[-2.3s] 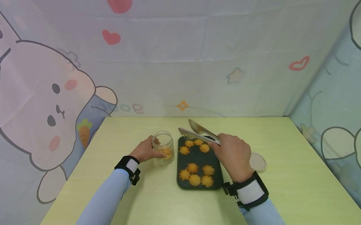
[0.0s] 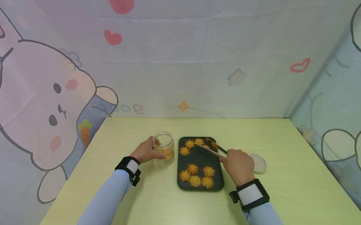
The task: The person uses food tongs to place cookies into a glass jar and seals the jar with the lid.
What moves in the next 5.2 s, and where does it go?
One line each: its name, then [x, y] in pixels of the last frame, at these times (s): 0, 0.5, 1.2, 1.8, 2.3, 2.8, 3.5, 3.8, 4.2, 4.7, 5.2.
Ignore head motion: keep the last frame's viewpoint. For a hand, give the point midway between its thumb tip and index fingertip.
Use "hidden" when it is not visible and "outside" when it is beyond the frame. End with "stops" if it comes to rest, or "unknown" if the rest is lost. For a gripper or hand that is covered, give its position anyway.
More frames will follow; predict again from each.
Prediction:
metal food tongs: [214, 149] [215, 150] [217, 152] [217, 151] [216, 148] [211, 140] [183, 131] [175, 135] [180, 133] [194, 136] [206, 144]
golden swirl cookie: [206, 148] [206, 148] [208, 150] [207, 147] [205, 145] [199, 136] [172, 130] [164, 134] hidden hidden hidden
right hand: [226, 159] [226, 159] [227, 160] [227, 158] [226, 156] [222, 149] [200, 140] [193, 145] [196, 145] [208, 146] [218, 152]

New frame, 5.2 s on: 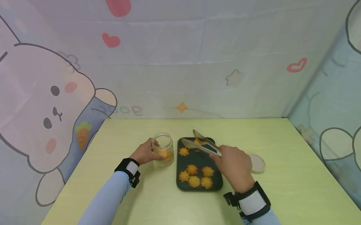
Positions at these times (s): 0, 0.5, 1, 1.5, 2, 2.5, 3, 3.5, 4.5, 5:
metal food tongs: [204, 144] [215, 156] [221, 166] [219, 163] [219, 162] [217, 156] [208, 140] [187, 133] [178, 136] [189, 137]
golden star-shaped cookie: [208, 171] [208, 171] [208, 171] [208, 165] [209, 164] [205, 155] [194, 139] [174, 132] hidden hidden
right hand: [217, 153] [227, 163] [233, 172] [231, 170] [231, 169] [229, 162] [221, 149] [203, 142] [195, 146] [205, 146]

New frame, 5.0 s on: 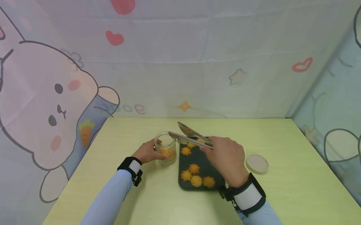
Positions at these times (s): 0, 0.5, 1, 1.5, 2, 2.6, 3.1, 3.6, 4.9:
metal food tongs: [192, 136] [203, 144] [208, 154] [208, 163] [209, 165] [210, 161] [214, 159] [213, 159] [207, 141]
browned star-shaped cookie: [194, 169] [194, 169] [194, 169] [194, 169] [194, 169] [201, 165] [205, 162] [205, 161] [194, 140]
golden swirl cookie: [196, 181] [196, 181] [196, 181] [196, 181] [196, 181] [199, 175] stops
right hand: [207, 146] [217, 151] [220, 161] [221, 168] [222, 171] [224, 169] [226, 167] [225, 167] [221, 148]

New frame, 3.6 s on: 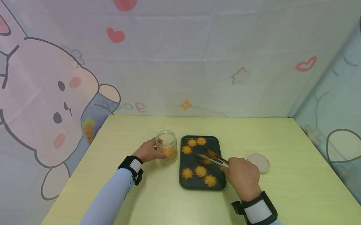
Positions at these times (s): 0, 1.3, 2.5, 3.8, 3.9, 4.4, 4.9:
metal food tongs: [214, 158] [208, 140] [178, 134] [206, 150] [209, 153] [212, 167] [214, 171]
browned star-shaped cookie: [206, 160] [195, 139] hidden hidden hidden hidden hidden
right hand: [226, 167] [222, 148] [197, 144] [220, 158] [221, 161] [225, 172] [228, 175]

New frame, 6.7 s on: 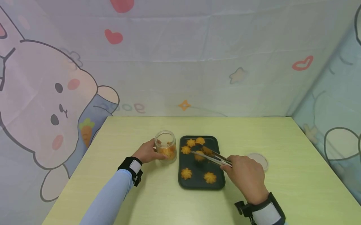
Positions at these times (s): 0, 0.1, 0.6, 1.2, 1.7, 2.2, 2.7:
metal food tongs: [214, 156] [214, 156] [211, 149] [200, 137] [183, 131] [179, 133] [189, 133]
golden swirl cookie: [200, 156] [199, 154] [198, 148] [186, 135] [170, 130] [166, 145] [166, 145]
right hand: [226, 163] [226, 162] [224, 157] [215, 145] [201, 141] [197, 143] [206, 144]

